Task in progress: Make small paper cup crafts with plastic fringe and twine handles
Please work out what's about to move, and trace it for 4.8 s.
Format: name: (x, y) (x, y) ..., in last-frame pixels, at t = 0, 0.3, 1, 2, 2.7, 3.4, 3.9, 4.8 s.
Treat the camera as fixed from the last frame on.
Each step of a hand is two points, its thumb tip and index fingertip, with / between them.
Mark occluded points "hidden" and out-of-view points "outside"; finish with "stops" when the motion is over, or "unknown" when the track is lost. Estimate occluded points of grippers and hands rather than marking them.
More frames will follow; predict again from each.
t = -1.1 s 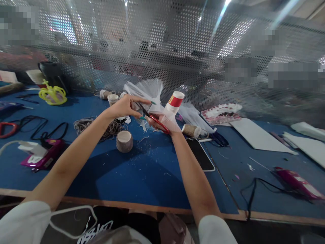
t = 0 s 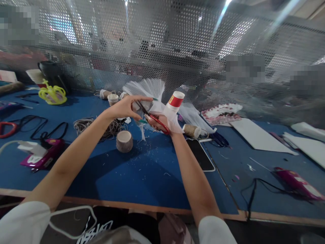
left hand: (143, 120)/(153, 100) (143, 121)/(153, 95) (143, 106)/(145, 97) (144, 117)/(151, 98) (144, 117)/(153, 97) (143, 117)/(152, 96) (143, 106)/(147, 95) (141, 115)/(148, 101)

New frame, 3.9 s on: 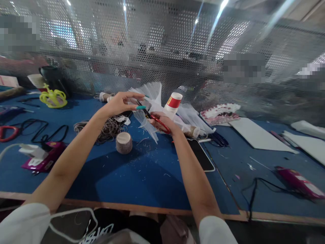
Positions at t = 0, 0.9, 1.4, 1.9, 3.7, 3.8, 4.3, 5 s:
narrow translucent plastic strip: hidden hidden hidden hidden (155, 141) (156, 139) (157, 141) (156, 150)
left hand: (141, 108)/(145, 97) (140, 116)/(147, 103) (140, 119)/(147, 105) (141, 122)/(150, 108) (140, 122)/(147, 110) (141, 121)/(145, 113) (140, 121)/(142, 118) (140, 121)/(138, 123)
right hand: (144, 120)/(149, 121) (143, 122)/(149, 123) (142, 123)/(149, 123) (142, 123)/(149, 124) (144, 120)/(147, 124) (145, 119)/(148, 124) (148, 122)/(150, 127) (152, 112)/(147, 126)

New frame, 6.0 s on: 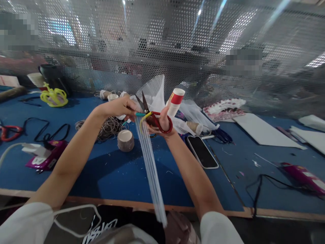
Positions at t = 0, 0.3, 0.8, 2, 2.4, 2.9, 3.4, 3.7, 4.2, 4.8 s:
red and yellow scissors: (153, 117) (154, 115) (160, 116) (156, 127) stops
white pleated plastic sheet: (157, 98) (156, 97) (141, 96) (132, 111) stops
narrow translucent plastic strip: (151, 168) (166, 164) (151, 116) (138, 96) (139, 98) (150, 110) (155, 115) (158, 117) (152, 132) (150, 137)
twine-wrapped paper cup: (125, 140) (125, 140) (125, 140) (125, 140) (125, 140) (125, 140) (125, 140) (125, 142) (127, 136) (132, 134)
left hand: (138, 117)/(138, 120) (138, 118)/(141, 120) (131, 98)/(131, 97) (119, 82)/(114, 73) (121, 84)/(117, 75) (130, 90)/(127, 87) (136, 110)/(132, 95) (129, 141)/(134, 121) (129, 142)/(128, 126) (133, 140)/(132, 122)
right hand: (157, 101)/(147, 127) (160, 99)/(151, 125) (152, 103)/(155, 119) unknown

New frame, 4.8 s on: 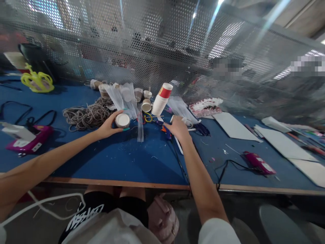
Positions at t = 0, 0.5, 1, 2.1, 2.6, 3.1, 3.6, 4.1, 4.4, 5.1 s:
twine-wrapped paper cup: (122, 122) (125, 127) (122, 134) (127, 121) stops
blue hot glue gun: (167, 129) (165, 126) (172, 120) (154, 120) (156, 121) (155, 121) (154, 122) stops
left hand: (123, 128)/(123, 111) (122, 131)/(122, 117) (121, 139)/(133, 125) (129, 124)/(124, 110) (133, 130)/(126, 116) (131, 124)/(129, 120) stops
right hand: (163, 122)/(168, 123) (161, 129)/(168, 130) (167, 123)/(179, 122) (148, 123)/(160, 123) (150, 124)/(161, 123) (150, 125)/(160, 124) (149, 126)/(158, 123) stops

